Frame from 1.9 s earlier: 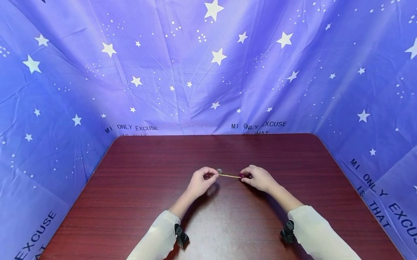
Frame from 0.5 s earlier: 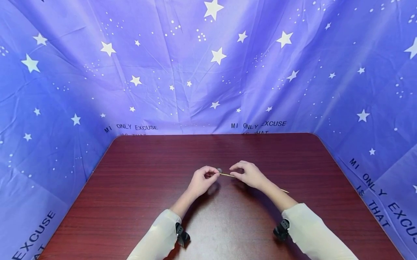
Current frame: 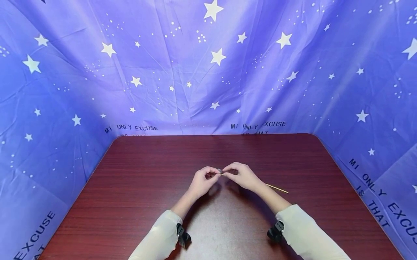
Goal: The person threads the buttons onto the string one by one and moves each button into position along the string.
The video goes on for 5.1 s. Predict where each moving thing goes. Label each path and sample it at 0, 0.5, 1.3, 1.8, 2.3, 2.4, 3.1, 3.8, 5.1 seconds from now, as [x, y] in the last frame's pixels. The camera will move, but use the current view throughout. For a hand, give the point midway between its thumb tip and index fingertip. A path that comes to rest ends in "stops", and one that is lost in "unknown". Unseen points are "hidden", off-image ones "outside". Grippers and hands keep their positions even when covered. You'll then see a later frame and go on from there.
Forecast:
left hand: [223, 175] [224, 176] [223, 177] [218, 174] [211, 174] stops

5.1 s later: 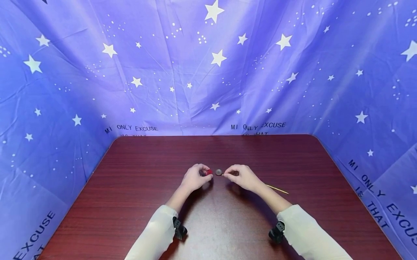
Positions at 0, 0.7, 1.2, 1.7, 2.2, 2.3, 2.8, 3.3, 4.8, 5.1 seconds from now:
red button: [209, 172] [212, 171] [216, 172] [218, 172] [220, 173] stops
left hand: [213, 174] [216, 174] [220, 175] [222, 174] stops

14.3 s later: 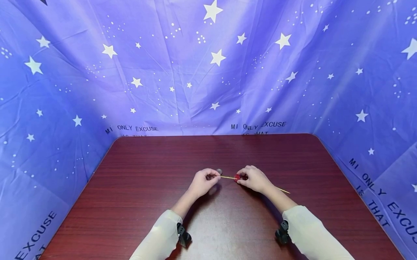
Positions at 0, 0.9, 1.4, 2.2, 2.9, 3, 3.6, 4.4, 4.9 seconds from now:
yellow string: [230, 178] [230, 177] [230, 177] [269, 185] stops
right hand: [241, 179] [238, 177] [229, 172] [225, 175] stops

